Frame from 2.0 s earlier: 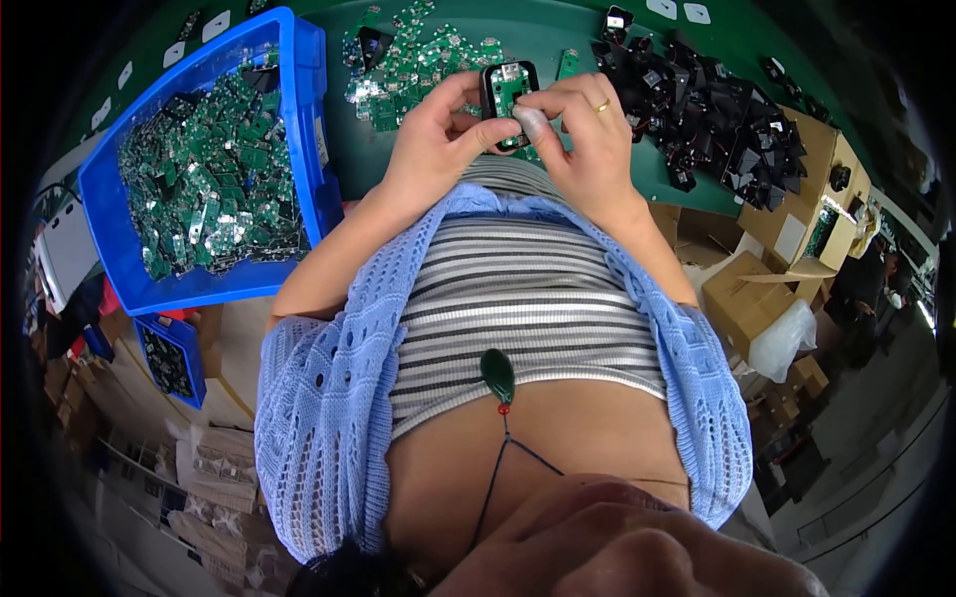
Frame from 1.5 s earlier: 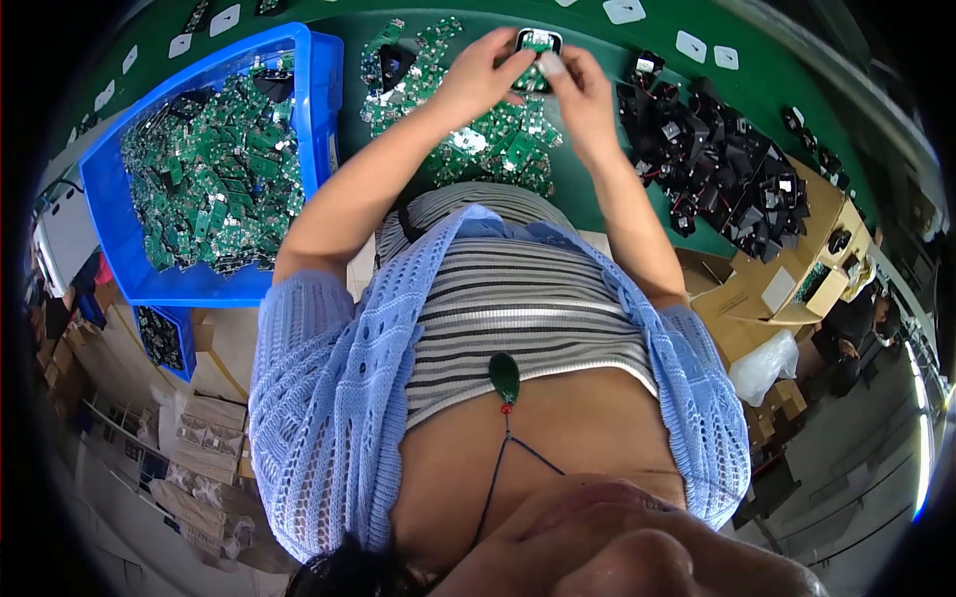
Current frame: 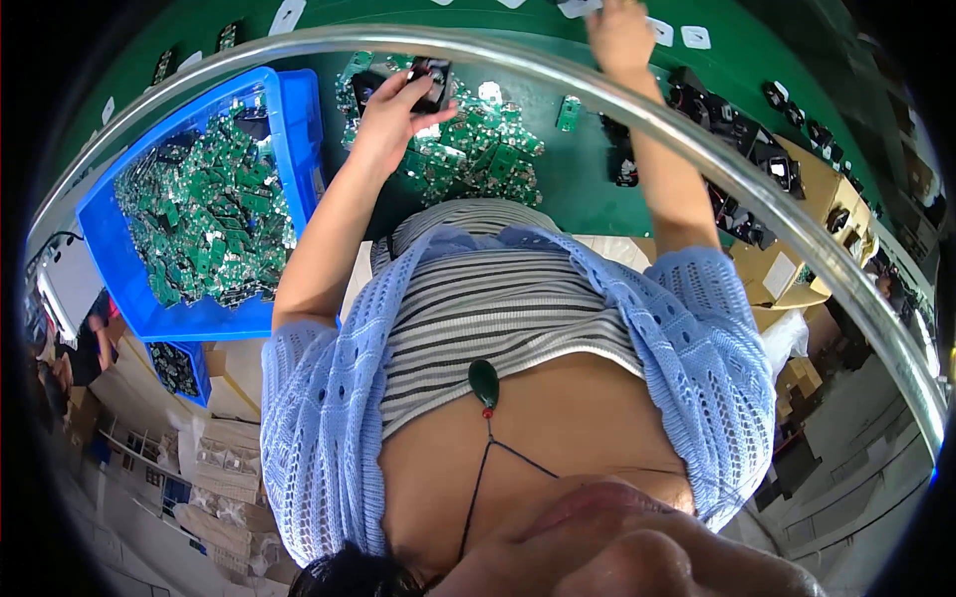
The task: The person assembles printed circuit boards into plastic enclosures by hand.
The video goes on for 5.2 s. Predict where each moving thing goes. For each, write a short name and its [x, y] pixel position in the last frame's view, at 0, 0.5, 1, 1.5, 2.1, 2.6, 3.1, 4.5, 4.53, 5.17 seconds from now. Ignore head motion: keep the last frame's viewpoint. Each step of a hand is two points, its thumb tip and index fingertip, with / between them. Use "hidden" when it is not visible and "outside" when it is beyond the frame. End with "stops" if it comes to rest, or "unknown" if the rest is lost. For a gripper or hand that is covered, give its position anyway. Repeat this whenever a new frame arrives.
black plastic enclosure: [429, 84] [473, 153] [466, 153] [504, 183] [471, 197] [465, 154] [473, 160] [504, 266] [503, 268] [509, 277]
green circuit board: [568, 113] [572, 112] [563, 247] [502, 397] [538, 299] [572, 201] [612, 219] [515, 569] [513, 570] [502, 576]
left hand: [426, 78]/[436, 77] [478, 133]/[480, 124] [463, 151]/[457, 122] [489, 186]/[495, 162] [485, 189]/[487, 171] [481, 148]/[483, 124] [503, 155]/[506, 143] [517, 257]/[540, 239] [517, 257]/[541, 241] [522, 258]/[551, 254]
right hand: [594, 13]/outside [562, 108]/[575, 100] [562, 144]/[577, 123] [524, 237]/[551, 205] [504, 211]/[514, 173] [516, 163]/[529, 156] [523, 170]/[537, 163] [549, 261]/[560, 268] [549, 261]/[559, 268] [547, 256]/[555, 263]

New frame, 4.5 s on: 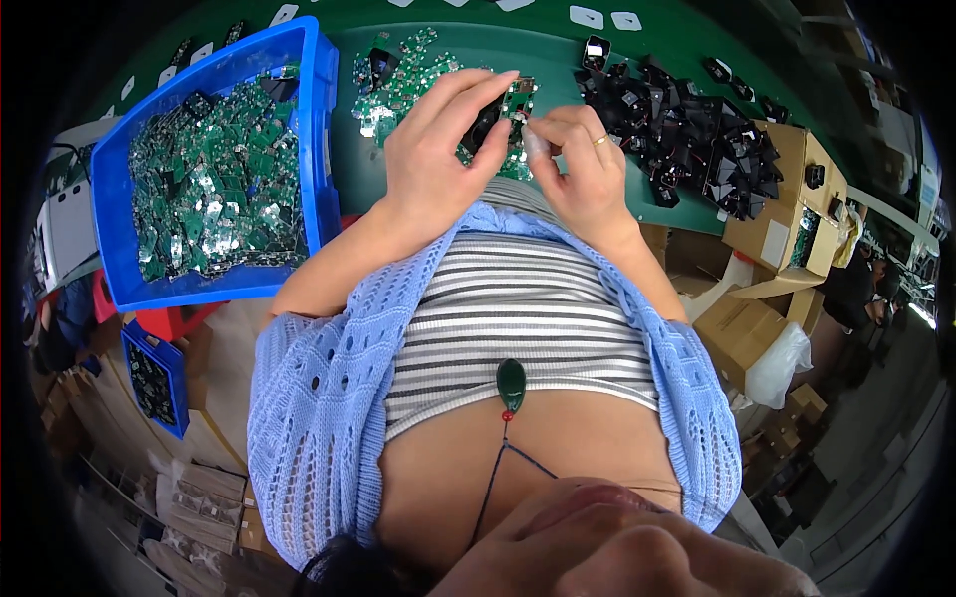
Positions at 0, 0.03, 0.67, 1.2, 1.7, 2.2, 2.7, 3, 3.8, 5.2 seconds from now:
left hand: [499, 120]/[515, 75] [499, 119]/[515, 74] [503, 116]/[524, 77] [506, 116]/[521, 77] [511, 117]/[528, 78] [499, 115]/[514, 71] [502, 113]/[515, 71] [499, 115]/[512, 75] [495, 110]/[503, 108] [494, 106]/[489, 92]
right hand: [530, 138]/[539, 126] [529, 138]/[538, 126] [528, 136]/[534, 123] [534, 133]/[541, 122] [533, 133]/[537, 120] [535, 131]/[534, 117] [523, 122]/[542, 82] [509, 117]/[524, 104] [533, 109]/[532, 106] [519, 126]/[522, 113]

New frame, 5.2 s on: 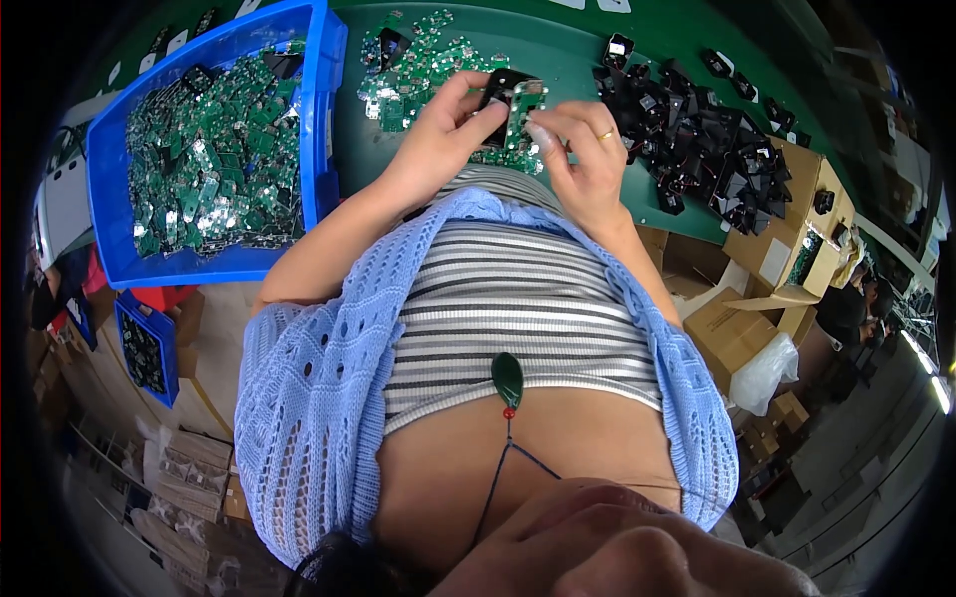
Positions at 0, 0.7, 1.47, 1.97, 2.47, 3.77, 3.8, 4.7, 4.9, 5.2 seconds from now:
black plastic enclosure: [506, 104] [507, 88] [482, 1] outside outside outside outside [511, 42] [536, 74] [555, 100]
green circuit board: [521, 113] [514, 81] [489, 2] hidden hidden outside outside [510, 49] [534, 75] [557, 92]
black plastic enclosure: hidden hidden hidden [498, 138] [495, 168] [510, 125] [510, 125] [510, 125] [510, 125] hidden
left hand: [506, 107]/[502, 89] [509, 98]/[499, 76] outside [494, 119]/[497, 121] [473, 164]/[501, 146] [476, 26]/[450, 6] [467, 11]/outside [508, 85]/[503, 15] [524, 109]/[531, 35] [534, 128]/[560, 51]
right hand: [529, 130]/[534, 118] [522, 102]/[520, 86] outside [519, 118]/[516, 106] [523, 107]/[535, 96] outside outside [546, 65]/[548, 46] [562, 89]/[568, 70] [575, 110]/[591, 98]

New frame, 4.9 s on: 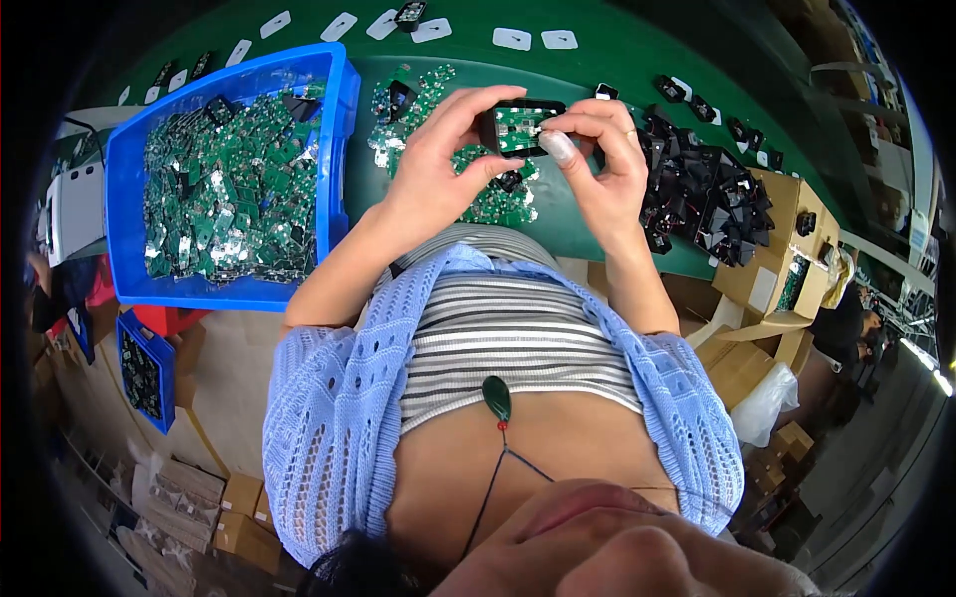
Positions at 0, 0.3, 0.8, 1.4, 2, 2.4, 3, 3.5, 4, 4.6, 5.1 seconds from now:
black plastic enclosure: [523, 128] [537, 150] [549, 178] [539, 171] [532, 159] [537, 164] [540, 161] [542, 161] [532, 158] [516, 144] hidden
green circuit board: [523, 128] [541, 143] [554, 166] [546, 167] [542, 159] [544, 170] [546, 162] [553, 163] [540, 165] hidden hidden
left hand: [515, 159]/[519, 93] [523, 175]/[542, 108] [521, 189]/[568, 142] [535, 201]/[541, 137] [531, 173]/[536, 131] [534, 187]/[541, 146] [531, 183]/[532, 139] [527, 188]/[541, 143] [524, 185]/[525, 144] [507, 163]/[518, 129] [471, 12]/[459, 2]
right hand: [546, 140]/[551, 123] [557, 158]/[570, 147] [559, 175]/[581, 173] [554, 181]/[571, 173] [551, 170]/[562, 164] [551, 182]/[561, 173] [555, 177]/[567, 172] [551, 180]/[560, 180] [539, 182]/[553, 170] [518, 151]/[533, 152] [492, 181]/[507, 155]

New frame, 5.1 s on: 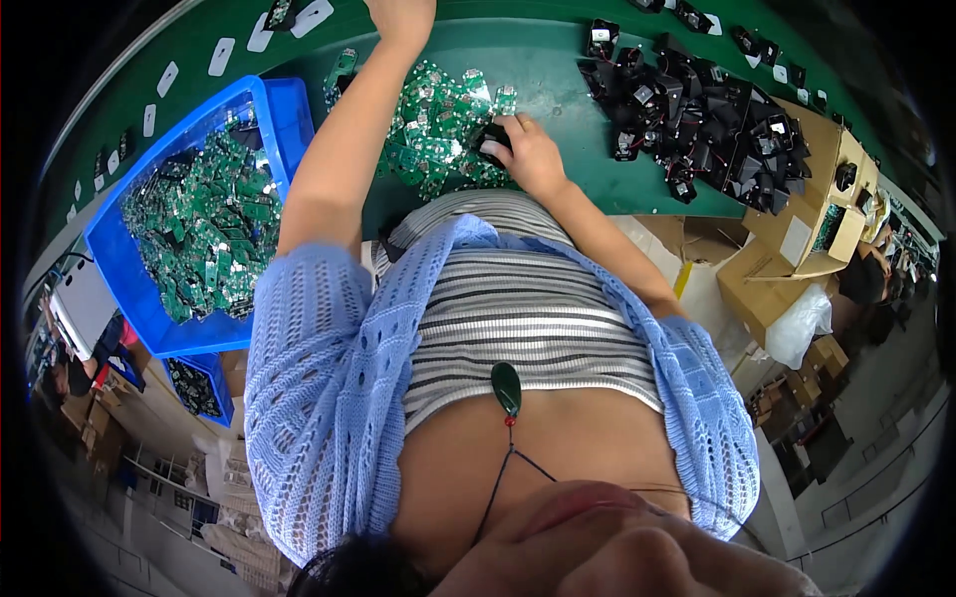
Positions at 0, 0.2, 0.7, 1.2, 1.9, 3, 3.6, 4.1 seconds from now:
black plastic enclosure: [493, 140] [500, 140] [484, 136] [413, 160] [435, 163] [469, 182] [474, 200] [452, 188]
green circuit board: hidden hidden hidden hidden [481, 82] [487, 168] [490, 186] [467, 183]
left hand: outside [495, 107]/[483, 80] [477, 139]/[462, 113] [417, 157]/[418, 153] [433, 159]/[428, 150] [475, 167]/[484, 152] [491, 189]/[495, 173] [469, 188]/[476, 150]
right hand: [486, 149]/[499, 116] [504, 154]/[517, 127] [519, 139]/[520, 111] [501, 120]/[527, 96] [475, 87]/[485, 70] [519, 168]/[532, 131] [507, 198]/[491, 192] [507, 197]/[504, 191]

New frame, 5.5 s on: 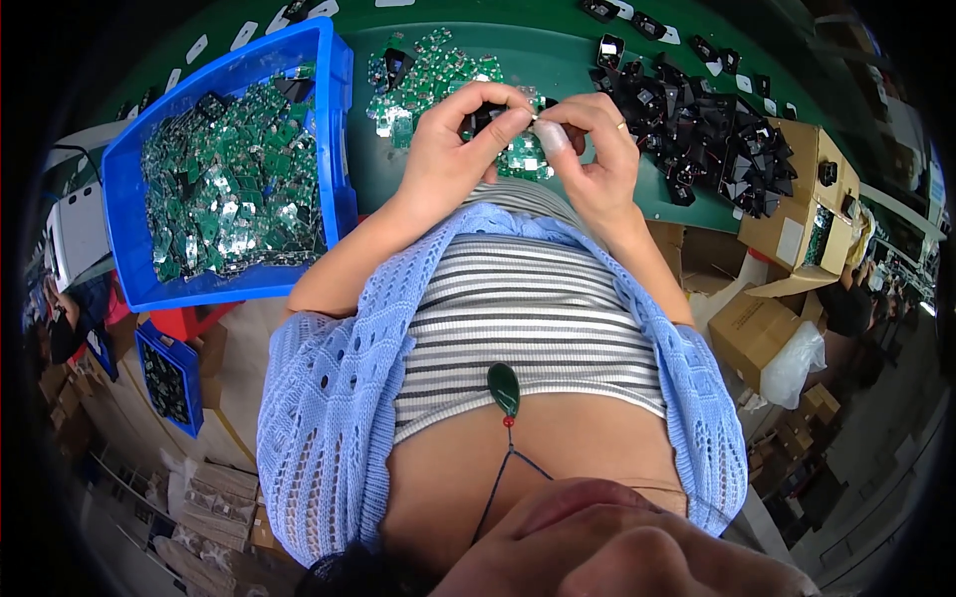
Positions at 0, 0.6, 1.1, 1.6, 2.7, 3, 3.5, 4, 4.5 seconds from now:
black plastic enclosure: [511, 113] [505, 110] [504, 113] [505, 116] [510, 100] [511, 131] [511, 122] [523, 116] [488, 82]
green circuit board: [526, 110] [521, 105] [523, 106] [527, 105] [528, 90] [551, 103] [517, 133] [527, 113] [489, 78]
left hand: [519, 118]/[522, 105] [509, 118]/[513, 76] [508, 116]/[512, 74] [512, 118]/[517, 80] [518, 108]/[525, 73] [502, 125]/[503, 87] [512, 120]/[508, 100] [518, 130]/[502, 106] [487, 71]/[492, 68]
right hand: [541, 128]/[546, 118] [549, 139]/[551, 125] [551, 143]/[546, 121] [553, 141]/[546, 120] [526, 108]/[541, 94] [574, 113]/[590, 87] [528, 151]/[527, 134] [536, 126]/[539, 121] [542, 78]/[542, 61]

